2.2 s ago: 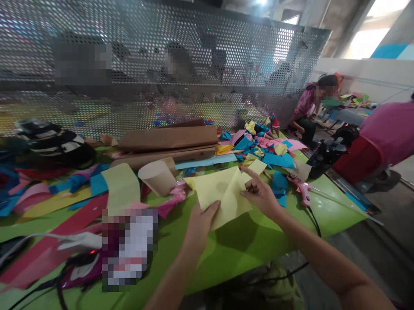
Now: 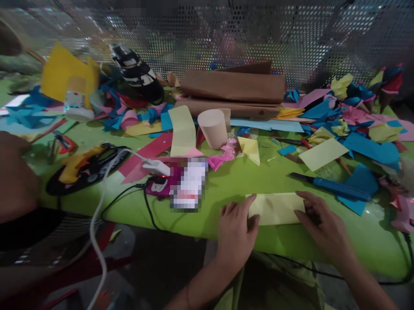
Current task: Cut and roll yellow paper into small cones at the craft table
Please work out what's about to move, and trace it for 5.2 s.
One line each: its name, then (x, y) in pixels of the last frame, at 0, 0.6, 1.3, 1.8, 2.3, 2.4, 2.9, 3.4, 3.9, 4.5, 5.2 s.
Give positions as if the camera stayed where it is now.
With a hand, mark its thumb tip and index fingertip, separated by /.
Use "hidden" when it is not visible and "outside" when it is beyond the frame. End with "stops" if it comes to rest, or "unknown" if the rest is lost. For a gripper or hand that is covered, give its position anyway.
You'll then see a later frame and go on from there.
yellow creased paper square: (277, 208) (272, 208) (273, 207) (273, 207) (272, 207) (272, 207) (275, 206) (273, 207) (272, 209) (267, 210) (279, 225)
left hand: (252, 215)/(255, 197) (253, 215)/(258, 207) (253, 214)/(257, 206) (255, 214)/(257, 207) (258, 223)/(267, 209) (263, 236)/(273, 216) (264, 244)/(262, 220) (252, 245)/(262, 220) (248, 247)/(256, 223) (252, 236)/(254, 205) (239, 224)/(256, 225)
right hand: (298, 210)/(298, 195) (294, 205)/(292, 205) (294, 204)/(291, 204) (294, 206)/(292, 203) (293, 205)/(292, 204) (293, 204)/(291, 203) (265, 257)/(257, 228) (296, 250)/(292, 224) (302, 230)/(294, 215) (277, 210)/(267, 190) (304, 221)/(298, 230)

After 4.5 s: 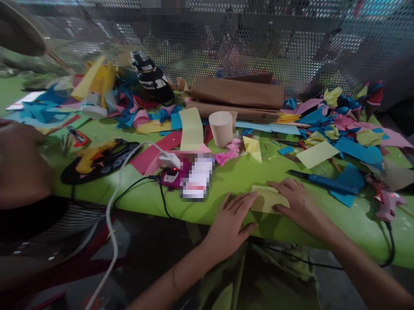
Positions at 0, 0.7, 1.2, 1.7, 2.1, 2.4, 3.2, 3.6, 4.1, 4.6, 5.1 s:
yellow creased paper square: (268, 200) (279, 211) (281, 213) (279, 202) stops
left hand: (255, 222)/(257, 195) (244, 210)/(259, 211) (257, 223)/(270, 219) (261, 203)/(261, 198) (261, 202)/(261, 180) (260, 198)/(263, 182) (258, 196)/(263, 183) (258, 197)/(264, 185) (266, 206)/(274, 201) (274, 237)/(284, 210) (267, 235)/(276, 210)
right hand: (277, 202)/(268, 183) (300, 206)/(295, 214) (303, 227)/(291, 217) (299, 210)/(308, 222) (298, 211)/(292, 203) (297, 210)/(291, 204) (297, 208)/(291, 202) (296, 206)/(290, 202) (295, 207)/(291, 201) (300, 209)/(293, 199) (285, 238)/(280, 216)

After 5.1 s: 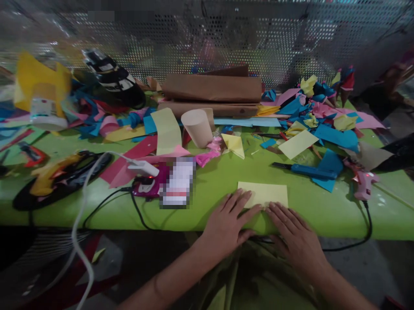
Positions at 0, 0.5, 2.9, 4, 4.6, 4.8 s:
yellow creased paper square: (264, 195) (263, 197) (263, 197) (258, 206) (259, 205) (257, 174)
left hand: (254, 231)/(261, 205) (240, 229)/(246, 204) (241, 233)/(241, 208) (256, 198)/(254, 191) (255, 153)/(256, 149) (249, 141)/(253, 142)
right hand: (273, 231)/(266, 210) (288, 232)/(283, 210) (286, 226)/(286, 208) (268, 202)/(269, 182) (262, 196)/(263, 193) (259, 172)/(262, 173)

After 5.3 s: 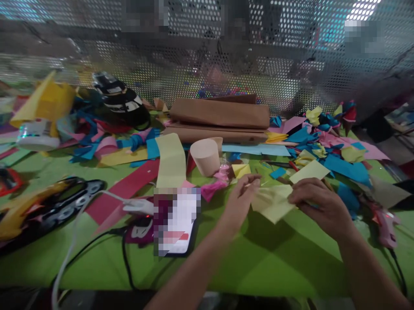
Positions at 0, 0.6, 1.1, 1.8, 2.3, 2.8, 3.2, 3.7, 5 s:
yellow creased paper square: (274, 201) (283, 204) (275, 192) (277, 199) stops
left hand: (259, 181)/(263, 179) (269, 191)/(261, 176) (260, 184)/(259, 180) (259, 184)/(261, 178) (262, 186)/(261, 177) (260, 185)/(263, 178) (258, 185)/(256, 177) stops
right hand: (296, 200)/(292, 202) (304, 201)/(302, 210) (306, 193)/(301, 194) (296, 195)/(283, 192) (292, 197)/(283, 195) (299, 195)/(290, 194) (302, 200)/(298, 198) (303, 200)/(299, 194) (309, 195)/(303, 192)

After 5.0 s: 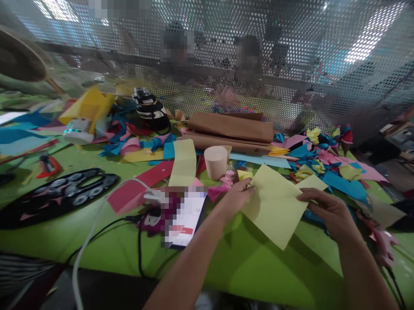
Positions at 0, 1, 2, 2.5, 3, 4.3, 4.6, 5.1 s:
yellow creased paper square: (275, 204) (275, 200) (282, 192) (281, 187) (277, 194) (280, 191) (274, 196) (276, 199)
left hand: (259, 188)/(260, 189) (262, 188)/(263, 187) (271, 199)/(269, 190) (272, 195)/(270, 192) (276, 199)/(275, 197) (276, 203)/(274, 198) (277, 201)/(273, 200) (277, 204)/(273, 203)
right hand: (305, 202)/(300, 199) (300, 201)/(300, 200) (299, 194)/(304, 200) (287, 199)/(286, 195) (286, 199)/(285, 201) (284, 203)/(283, 204) (291, 196)/(289, 202) (301, 191)/(299, 198)

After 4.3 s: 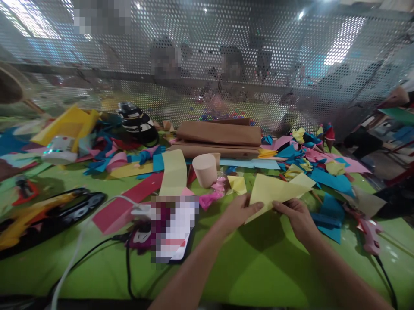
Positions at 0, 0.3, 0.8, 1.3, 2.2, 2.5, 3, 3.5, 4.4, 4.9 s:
yellow creased paper square: (269, 193) (263, 198) (265, 201) (264, 205) (260, 193) (237, 181) (231, 177) (243, 183) (242, 181) (238, 180)
pale yellow paper rectangle: (302, 183) (302, 183) (302, 183) (302, 183) (302, 183) (299, 188) (324, 193) (335, 205) stops
red-handled scissors: hidden hidden hidden hidden hidden hidden (290, 184) (284, 178) (290, 181) (279, 205)
left hand: (265, 205)/(264, 200) (266, 203)/(263, 203) (266, 206)/(264, 205) (261, 209)/(255, 212) (259, 194)/(255, 190) (242, 184)/(237, 182) (234, 180)/(228, 178) (241, 185)/(238, 181) (246, 189)/(244, 186) (243, 185)/(241, 184)
right hand: (273, 204)/(273, 205) (280, 197)/(279, 203) (288, 191)/(287, 198) (277, 202)/(280, 205) (278, 199)/(279, 205) (299, 190)/(297, 189) (300, 194)/(300, 196) (295, 185)/(287, 173) (284, 188)/(281, 170) (267, 208)/(261, 188)

